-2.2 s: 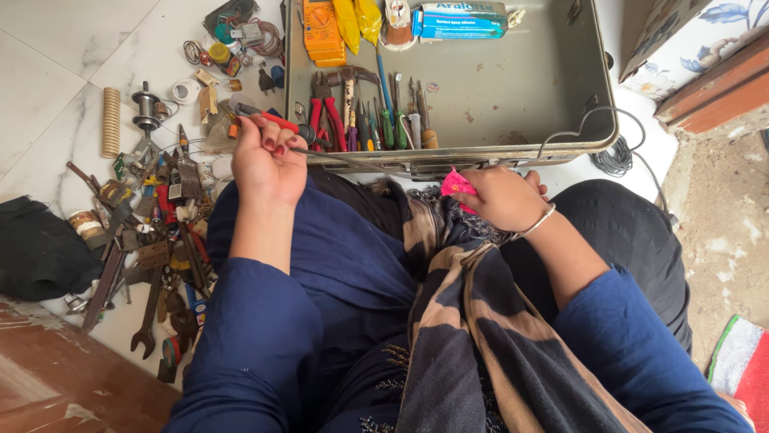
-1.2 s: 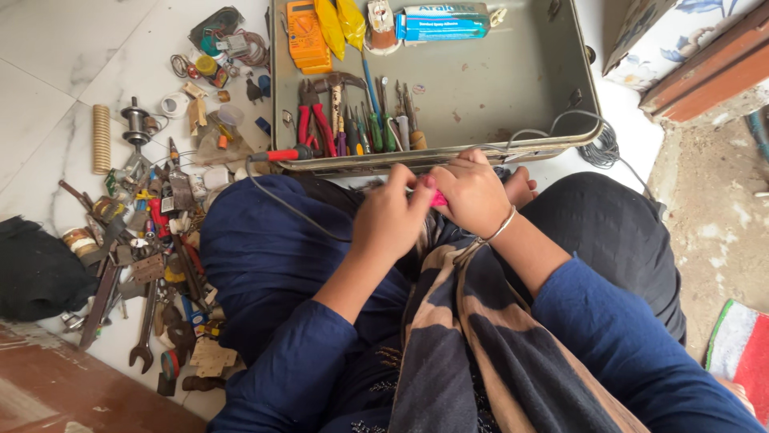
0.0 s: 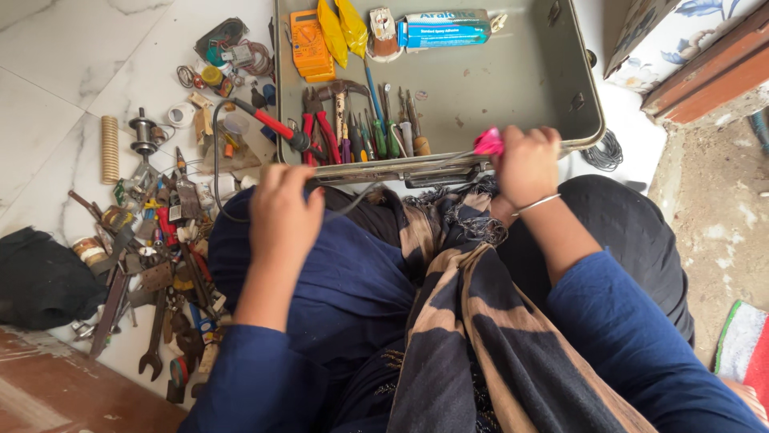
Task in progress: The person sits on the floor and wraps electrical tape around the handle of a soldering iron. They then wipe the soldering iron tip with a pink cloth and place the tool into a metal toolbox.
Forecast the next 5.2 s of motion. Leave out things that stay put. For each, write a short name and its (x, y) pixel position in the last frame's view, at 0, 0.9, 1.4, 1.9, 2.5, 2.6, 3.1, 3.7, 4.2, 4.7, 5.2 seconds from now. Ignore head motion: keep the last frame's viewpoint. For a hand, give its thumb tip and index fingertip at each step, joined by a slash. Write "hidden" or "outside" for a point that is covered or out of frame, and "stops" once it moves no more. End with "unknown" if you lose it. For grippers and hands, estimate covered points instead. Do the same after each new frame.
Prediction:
red-handled soldering iron with cord: (280, 127) (276, 133) (279, 134) (278, 151) (277, 157) stops
pink cloth: (488, 143) (492, 151) (524, 136) (515, 140) (440, 187) (448, 182) (456, 183) (466, 171) (442, 189) (490, 158) (418, 200)
left hand: (325, 186)/(316, 175) (448, 211)/(426, 222) (389, 241)/(372, 248) (297, 225)/(291, 213) (421, 210)/(424, 213) (413, 207)/(417, 211) (381, 197)/(388, 204) (336, 182)/(342, 194) (422, 218)/(424, 196) (424, 207)/(422, 201) (398, 187)/(396, 190)
right hand: (495, 154)/(504, 144) (495, 139)/(504, 137) (528, 133)/(537, 132) (520, 150)/(526, 138) (445, 192)/(450, 175) (450, 192)/(451, 173) (446, 189)/(441, 181) (458, 176)/(442, 180) (441, 182)/(433, 189) (478, 152)/(484, 143) (414, 199)/(407, 189)

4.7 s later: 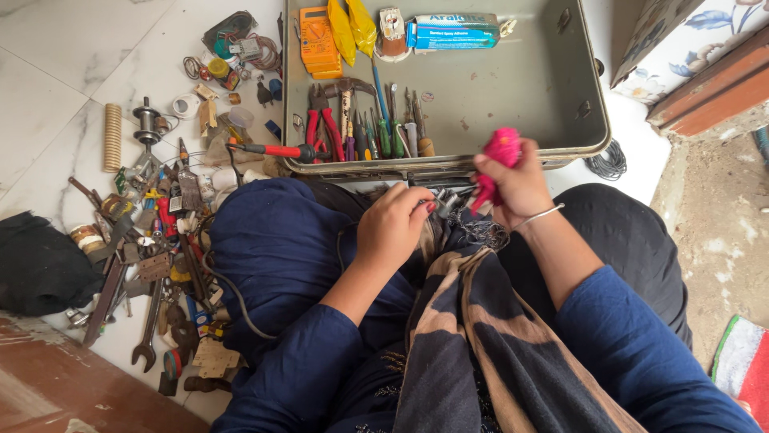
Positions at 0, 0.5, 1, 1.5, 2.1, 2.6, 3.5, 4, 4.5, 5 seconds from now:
pink cloth: (497, 159) (425, 198) (424, 176) (424, 177) (426, 187) (426, 195) (422, 195) (412, 190) stops
left hand: (431, 205)/(429, 199) (406, 184)/(403, 188) (405, 182)/(410, 192) (413, 188)/(424, 200) (425, 196)/(434, 207) (424, 201)/(433, 214) (423, 217)/(430, 216) (416, 209)/(422, 213) (417, 216)/(422, 220) (411, 209)/(418, 210)
right hand: (486, 152)/(492, 144) (421, 197)/(414, 187) (417, 188)/(424, 164) (437, 167)/(432, 158) (432, 177)/(434, 183) (431, 186)/(434, 186) (419, 197)/(424, 192) (411, 191)/(420, 189) (408, 194)/(414, 193) (410, 198)/(414, 193)

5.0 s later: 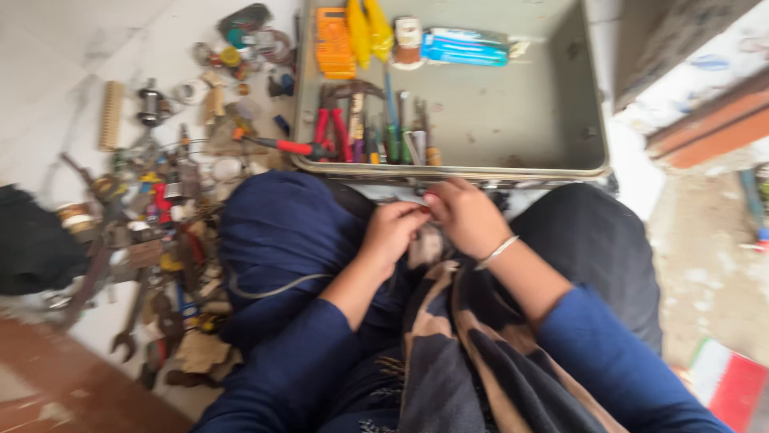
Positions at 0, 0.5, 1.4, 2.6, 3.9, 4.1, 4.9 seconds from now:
red-handled soldering iron with cord: (298, 148) (313, 161) (310, 155) (298, 153) (316, 165) (321, 114) (489, 172)
pink cloth: (430, 197) (518, 183) (523, 157) (454, 244) (433, 225) (441, 224) (487, 241)
left hand: (426, 212)/(433, 214) (435, 208)/(445, 213) (416, 189)/(428, 193) (431, 201)/(436, 161) (315, 166)/(297, 168) (306, 141)/(305, 155) (447, 216)/(435, 202)
right hand: (427, 200)/(430, 196) (491, 153)/(476, 167) (499, 149)/(483, 167) (450, 175)/(412, 188) (436, 230)/(443, 227) (438, 236)/(442, 226) (496, 166)/(497, 166)

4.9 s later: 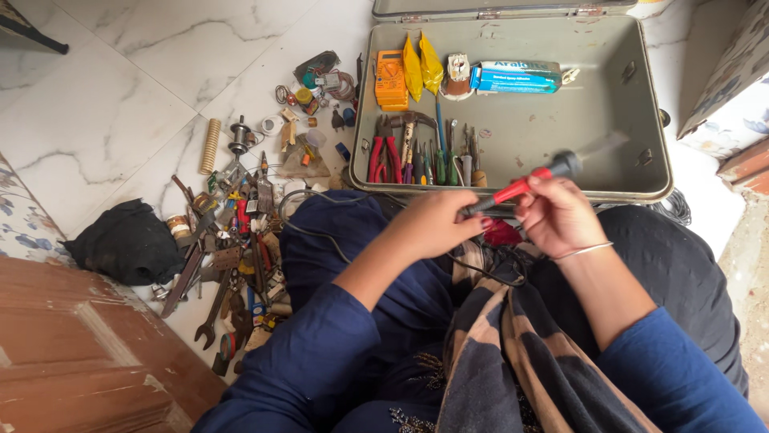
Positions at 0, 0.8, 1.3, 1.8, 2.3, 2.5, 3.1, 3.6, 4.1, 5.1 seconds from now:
red-handled soldering iron with cord: (526, 184) (511, 192) (532, 218) (542, 190) (523, 179) (528, 173) (495, 193) (493, 194) (499, 195) (488, 192)
left hand: (484, 225)/(472, 213) (470, 255)/(461, 255) (517, 223)/(506, 211) (454, 184)/(461, 170) (470, 196)/(475, 193) (525, 229)/(531, 239) (502, 207)/(510, 203) (476, 188)/(483, 207) (486, 189)/(503, 206) (445, 177)/(447, 174)
right hand: (534, 179)/(535, 180) (512, 206)/(521, 183) (542, 204)/(505, 188) (563, 180)/(540, 168) (521, 182)/(539, 165) (542, 172)/(555, 164) (514, 188)/(517, 180) (499, 199)/(493, 171) (510, 197)/(479, 186) (493, 191)/(479, 222)

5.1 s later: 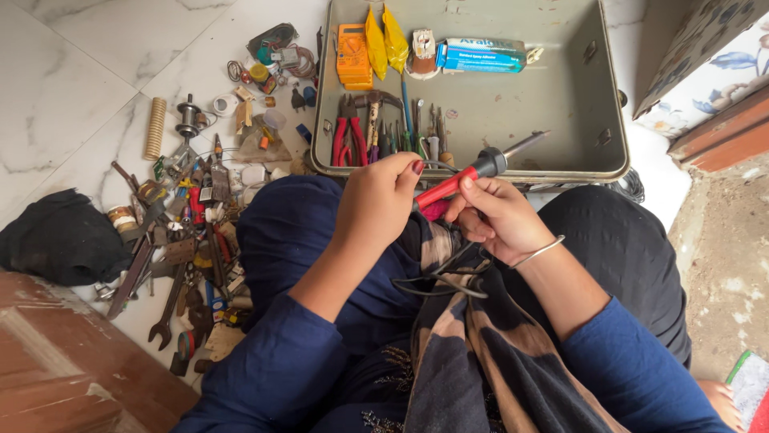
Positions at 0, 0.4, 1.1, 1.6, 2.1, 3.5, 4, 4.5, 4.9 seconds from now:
red-handled soldering iron with cord: (461, 180) (453, 178) (474, 179) (478, 178) (466, 181) (501, 189) (401, 129) (484, 272) (460, 259)
left hand: (416, 165)/(419, 162) (402, 173)/(404, 160) (395, 167)/(404, 177) (414, 181)/(400, 188) (438, 204)/(441, 172) (454, 221)/(479, 190) (377, 164)/(372, 161) (429, 268)/(457, 259) (410, 256)/(436, 248)
right hand: (466, 179)/(452, 210) (461, 178)/(450, 190) (476, 169)/(454, 178) (477, 171)/(468, 202) (457, 180)/(450, 203) (445, 215)/(439, 226) (493, 197)/(480, 182) (536, 175)/(541, 168) (581, 177)/(557, 167)

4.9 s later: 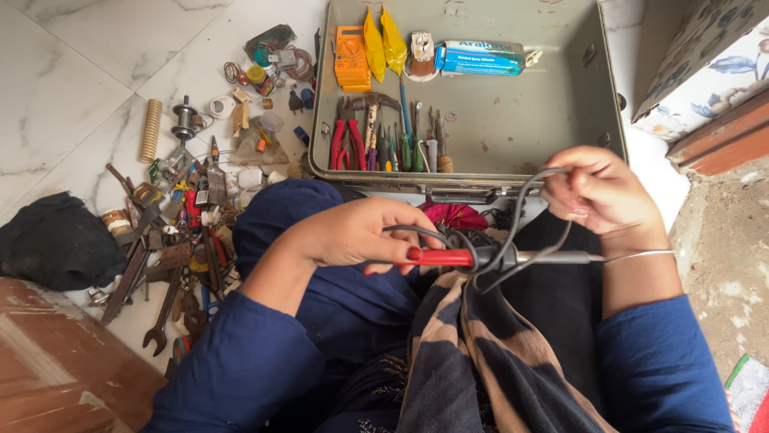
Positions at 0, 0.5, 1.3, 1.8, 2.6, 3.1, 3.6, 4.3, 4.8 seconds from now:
red-handled soldering iron with cord: (461, 257) (432, 230) (480, 191) (370, 120) (505, 273) (432, 148) (446, 242) (480, 286) (450, 151)
left hand: (412, 254)/(437, 247) (392, 236)/(414, 222) (434, 208)/(458, 189) (354, 156)/(352, 137) (445, 268)/(475, 259) (411, 178)/(417, 160) (415, 246)/(425, 238) (431, 272)/(458, 268) (428, 183)/(432, 169)
right hand: (584, 177)/(560, 167) (545, 189)/(544, 176) (477, 196)/(470, 204) (503, 233)/(490, 222) (533, 163)/(533, 164) (466, 221)/(471, 230) (540, 179)/(547, 161) (525, 185)/(536, 178) (473, 216)/(463, 223)

